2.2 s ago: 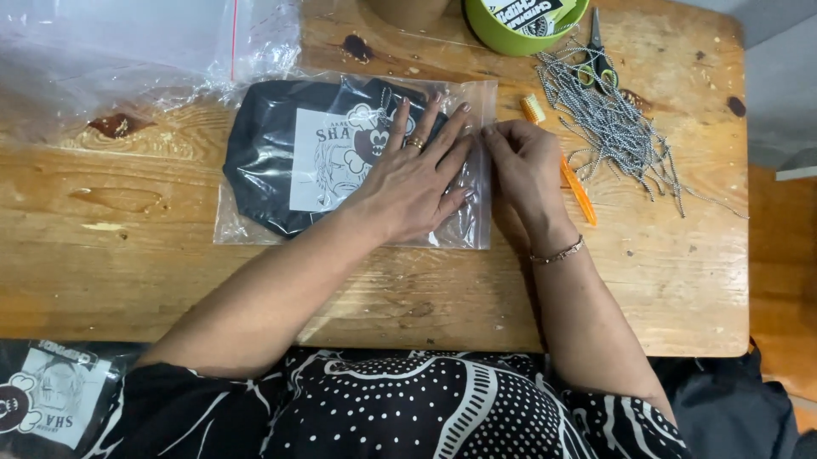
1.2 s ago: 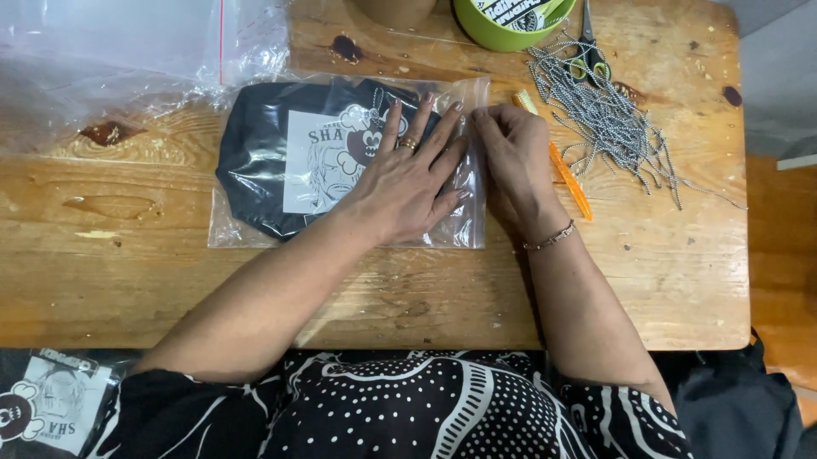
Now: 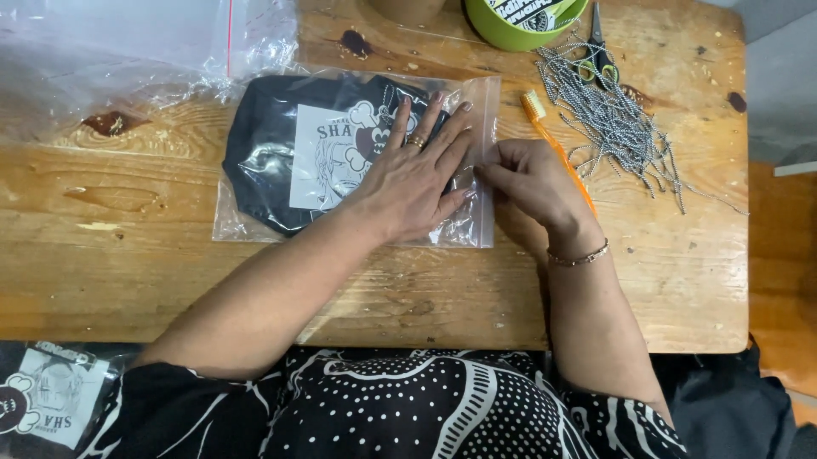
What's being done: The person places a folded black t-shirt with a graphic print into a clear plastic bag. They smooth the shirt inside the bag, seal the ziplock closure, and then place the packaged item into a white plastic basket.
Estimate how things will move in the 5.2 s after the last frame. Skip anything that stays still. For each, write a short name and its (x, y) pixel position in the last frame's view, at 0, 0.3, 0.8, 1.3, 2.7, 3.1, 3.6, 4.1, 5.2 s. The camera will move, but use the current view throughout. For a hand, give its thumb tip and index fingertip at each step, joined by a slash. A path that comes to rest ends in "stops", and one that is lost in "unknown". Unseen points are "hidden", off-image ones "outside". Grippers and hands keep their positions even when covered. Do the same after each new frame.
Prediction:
left hand: (470, 191)/(468, 135) (467, 193)/(469, 136) (474, 189)/(474, 139) (473, 188)/(472, 139) (472, 192)/(470, 144) (473, 190)/(473, 138) (472, 191)/(472, 140) (477, 198)/(473, 145) (474, 173)/(468, 140)
right hand: (482, 169)/(486, 177) (483, 195)/(488, 202) (481, 185)/(483, 191) (481, 208)/(480, 210) (481, 149)/(487, 147) (477, 144)/(478, 148) (482, 150)/(484, 149) (487, 121)/(483, 129) (493, 121)/(487, 132)

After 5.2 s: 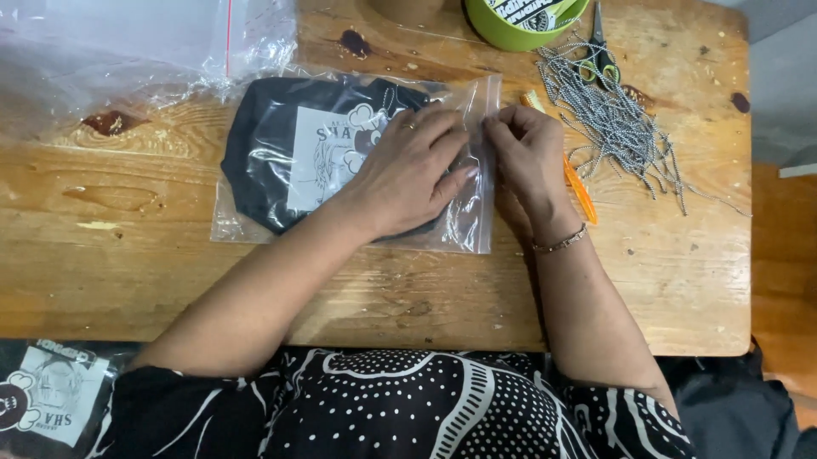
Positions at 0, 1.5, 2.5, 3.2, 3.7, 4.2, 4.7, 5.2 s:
left hand: (473, 173)/(467, 140) (485, 87)/(473, 89) (482, 91)/(473, 94) (485, 100)/(479, 101) (491, 95)/(476, 105) (490, 86)/(478, 100) (488, 79)/(477, 92) (489, 75)/(481, 85)
right hand: (492, 122)/(487, 133) (476, 119)/(470, 128) (478, 114)/(475, 125) (482, 116)/(479, 127) (482, 111)/(485, 120) (475, 116)/(477, 131) (477, 126)/(483, 150) (472, 142)/(498, 172)

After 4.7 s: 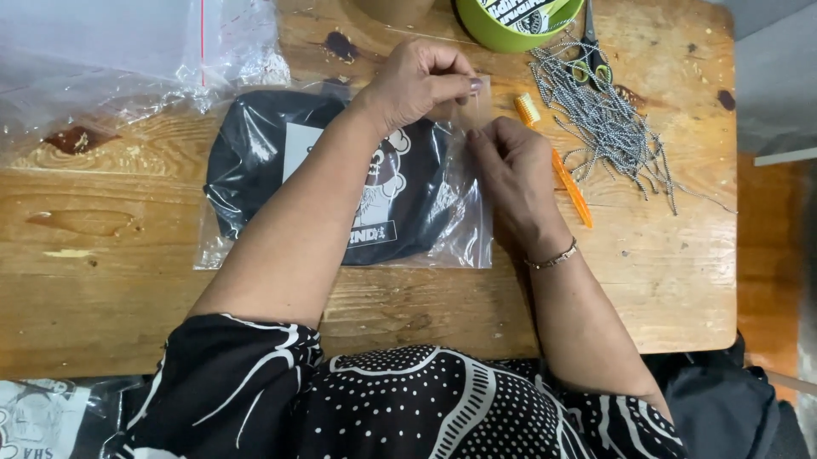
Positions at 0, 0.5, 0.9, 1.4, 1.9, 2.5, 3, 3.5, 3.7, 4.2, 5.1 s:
black printed t-shirt in clear ziplock bag: (342, 176) (345, 175) (344, 175) (345, 175) (345, 174) (344, 175) (344, 174) (344, 173) (344, 173) (347, 174) (358, 183)
left hand: (483, 84)/(472, 98) (484, 81)/(476, 90) (480, 73)/(470, 85) (479, 73)/(470, 83) (477, 68)/(467, 79) (475, 66)/(465, 78) (476, 67)/(463, 78) (473, 63)/(463, 74) (472, 62)/(463, 73) (483, 78)/(466, 88) unknown
right hand: (473, 134)/(480, 158) (467, 149)/(495, 181) (460, 162)/(494, 192) (471, 178)/(509, 205) (469, 186)/(494, 207) (463, 197)/(487, 216) (464, 218)/(503, 230) (470, 236)/(508, 246) (482, 248)/(499, 260) (511, 184)/(507, 197) (481, 148)/(508, 111)

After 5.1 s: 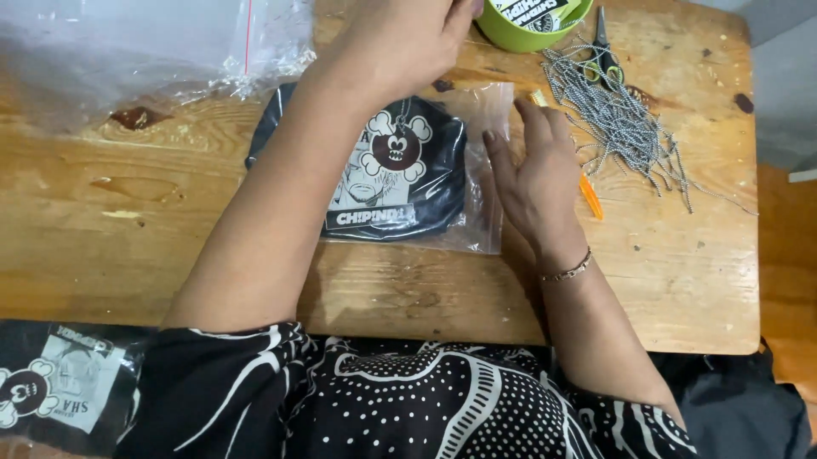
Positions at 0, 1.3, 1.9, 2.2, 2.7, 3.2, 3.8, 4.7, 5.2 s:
right hand: (491, 132)/(520, 99) (372, 156)/(394, 98) (374, 155)/(395, 97) (375, 154)/(396, 98) (374, 153)/(396, 97) (374, 152)/(397, 97) (393, 148)/(425, 88) (406, 144)/(456, 84) (426, 135)/(460, 86)

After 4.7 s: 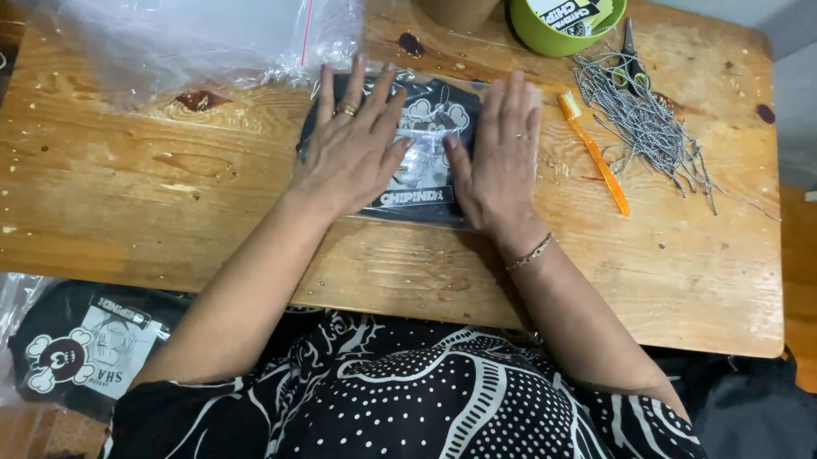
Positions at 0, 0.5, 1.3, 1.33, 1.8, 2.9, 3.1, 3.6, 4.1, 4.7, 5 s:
black printed t-shirt in clear ziplock bag: (416, 148) (420, 150) (423, 150) (424, 146) (440, 135) (452, 82) (427, 85) (413, 132) (427, 146) (403, 143) (344, 159)
left hand: (415, 142)/(405, 89) (421, 161)/(413, 117) (423, 122)/(402, 69) (427, 122)/(404, 78) (443, 109)/(415, 100) (429, 80)/(409, 64) (431, 60)/(396, 56) (389, 107)/(371, 102) (381, 77)/(380, 91) (335, 56)/(326, 49) (220, 74)/(213, 58)
right hand: (450, 135)/(498, 83) (466, 130)/(498, 87) (524, 115)/(535, 79) (525, 112)/(538, 77) (563, 88)/(582, 67) (528, 110)/(533, 97) (547, 92)/(544, 97) (475, 158)/(471, 127) (490, 146)/(484, 122) (496, 205)/(467, 156) (483, 229)/(461, 187)

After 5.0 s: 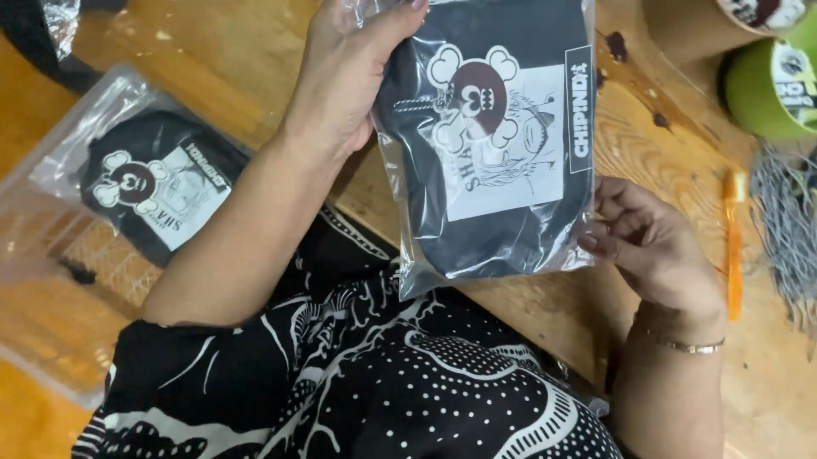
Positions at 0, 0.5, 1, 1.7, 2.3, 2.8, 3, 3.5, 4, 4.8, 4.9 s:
black printed t-shirt in clear ziplock bag: (488, 128) (235, 176) (120, 241) (142, 235) (134, 240) (133, 235) (132, 232) (132, 229) (115, 224) (106, 212) (103, 214)
left hand: (423, 3)/outside (78, 99)/(56, 72) (12, 227)/outside (102, 216)/(6, 240) (102, 191)/(84, 162) (101, 190)/(61, 159) (121, 198)/(94, 163) (160, 199)/(113, 169) (231, 276)/(171, 211) (223, 271)/(180, 221) (226, 269)/(183, 220)
right hand: (586, 239)/(576, 191) (394, 315)/(400, 213) (226, 307)/(222, 261) (230, 263)/(244, 232) (228, 335)/(194, 301) (222, 326)/(195, 307) (217, 350)/(182, 334) (217, 341)/(196, 313) (276, 281)/(258, 279) (263, 271)/(227, 252) (262, 272)/(228, 250)

